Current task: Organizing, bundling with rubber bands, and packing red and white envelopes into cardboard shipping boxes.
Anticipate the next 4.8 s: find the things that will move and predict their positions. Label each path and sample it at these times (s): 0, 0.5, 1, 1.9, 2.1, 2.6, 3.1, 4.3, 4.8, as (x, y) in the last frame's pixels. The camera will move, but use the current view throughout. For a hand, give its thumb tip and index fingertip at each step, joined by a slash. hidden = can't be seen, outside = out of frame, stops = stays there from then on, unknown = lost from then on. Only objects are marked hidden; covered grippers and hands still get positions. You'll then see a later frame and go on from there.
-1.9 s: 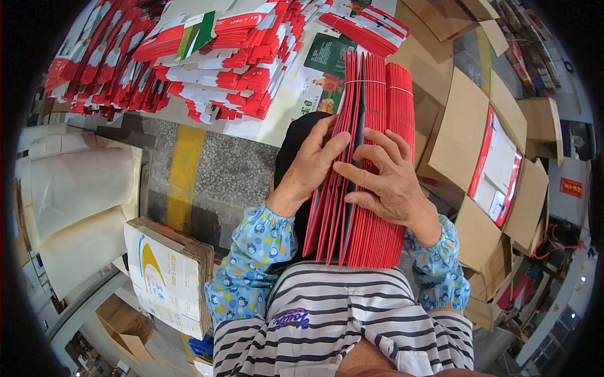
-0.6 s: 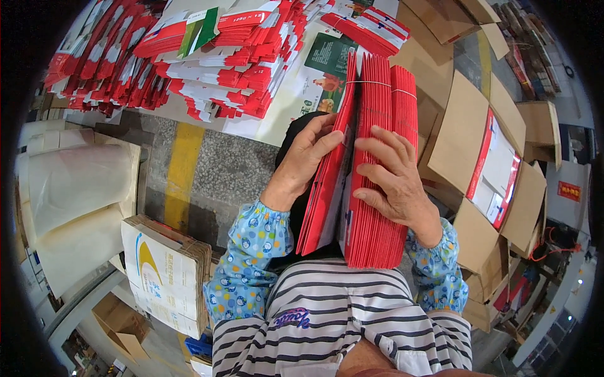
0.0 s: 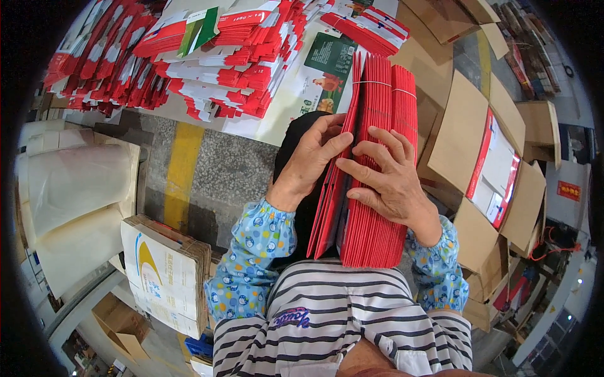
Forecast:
banded bundle of red and white flat cartons: (361, 160) (360, 162) (363, 162) (343, 160) (325, 157) (305, 155) (334, 156) (318, 220) (310, 219)
banded bundle of red and white flat cartons: (405, 141) (404, 141) (405, 142) (395, 167) (391, 170) (385, 166) (587, 154) (353, 160) (342, 157)
left hand: (349, 135)/(349, 119) (339, 133)/(338, 117) (348, 137)/(345, 117) (359, 153)/(364, 117) (344, 164)/(329, 114) (301, 150)/(281, 118) (251, 139)/(246, 100) (286, 157)/(282, 145) (273, 160)/(267, 142)
right hand: (345, 198)/(342, 165) (348, 196)/(351, 167) (349, 198)/(348, 166) (385, 153)/(387, 146) (385, 161)/(408, 133) (393, 169)/(406, 159) unknown

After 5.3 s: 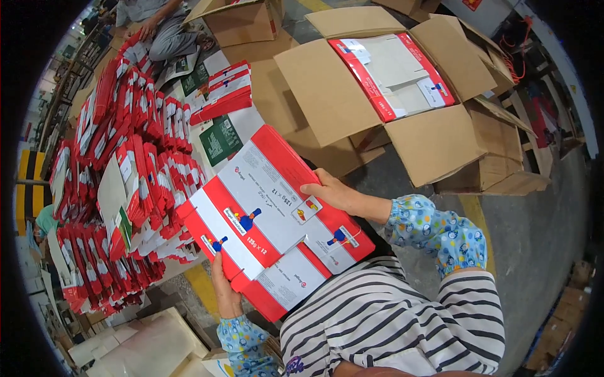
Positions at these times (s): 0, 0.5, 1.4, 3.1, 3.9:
banded bundle of red and white flat cartons: (287, 271) (166, 264) (327, 135) (376, 60) (371, 57)
banded bundle of red and white flat cartons: (264, 207) (216, 156) (358, 57) (413, 76) (409, 72)
left hand: (220, 253)/(221, 244) (172, 272)/(162, 260) (231, 54)/(220, 39) (360, 61)/(357, 52) (358, 63)/(357, 45)
right hand: (301, 189)/(310, 180) (319, 182)/(310, 117) (392, 106)/(398, 94) (382, 105)/(384, 97) (406, 97)/(409, 84)

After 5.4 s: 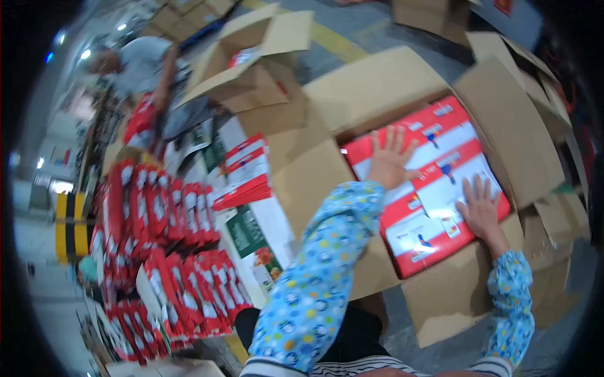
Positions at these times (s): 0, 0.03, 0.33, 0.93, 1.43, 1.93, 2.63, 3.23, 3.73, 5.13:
cardboard shipping box with green tape: (427, 187) (427, 187) (427, 187) (427, 187) (423, 171) (415, 183) (397, 170) (409, 183) (435, 185) (421, 189)
left hand: (415, 176)/(413, 140) (417, 177)/(415, 140) (398, 172)/(398, 132) (237, 295)/(227, 284) (241, 293)/(240, 275) (313, 256)/(310, 250) (309, 263)/(301, 244) (297, 246)/(296, 240) (402, 261)/(395, 223) (372, 208)/(370, 169)
right hand: (457, 206)/(465, 180) (458, 206)/(466, 180) (456, 199)/(462, 172) (367, 169)/(368, 136) (497, 284)/(504, 275) (487, 312)/(486, 285) (401, 234)/(410, 213) (445, 205)/(466, 181) (531, 191)/(543, 175) (432, 232)/(452, 200)

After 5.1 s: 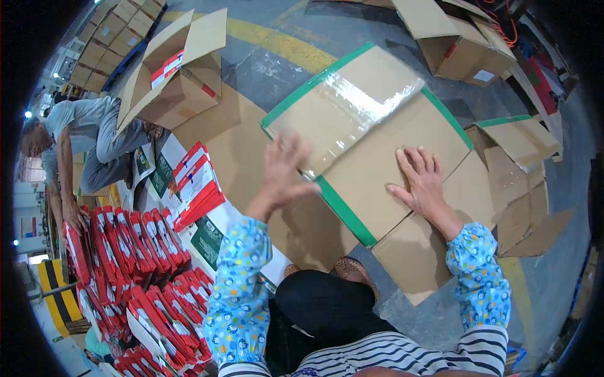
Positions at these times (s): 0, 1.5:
left hand: (319, 181)/(307, 143) (355, 177)/(344, 157)
right hand: (390, 188)/(401, 151) (414, 86)/(433, 81)

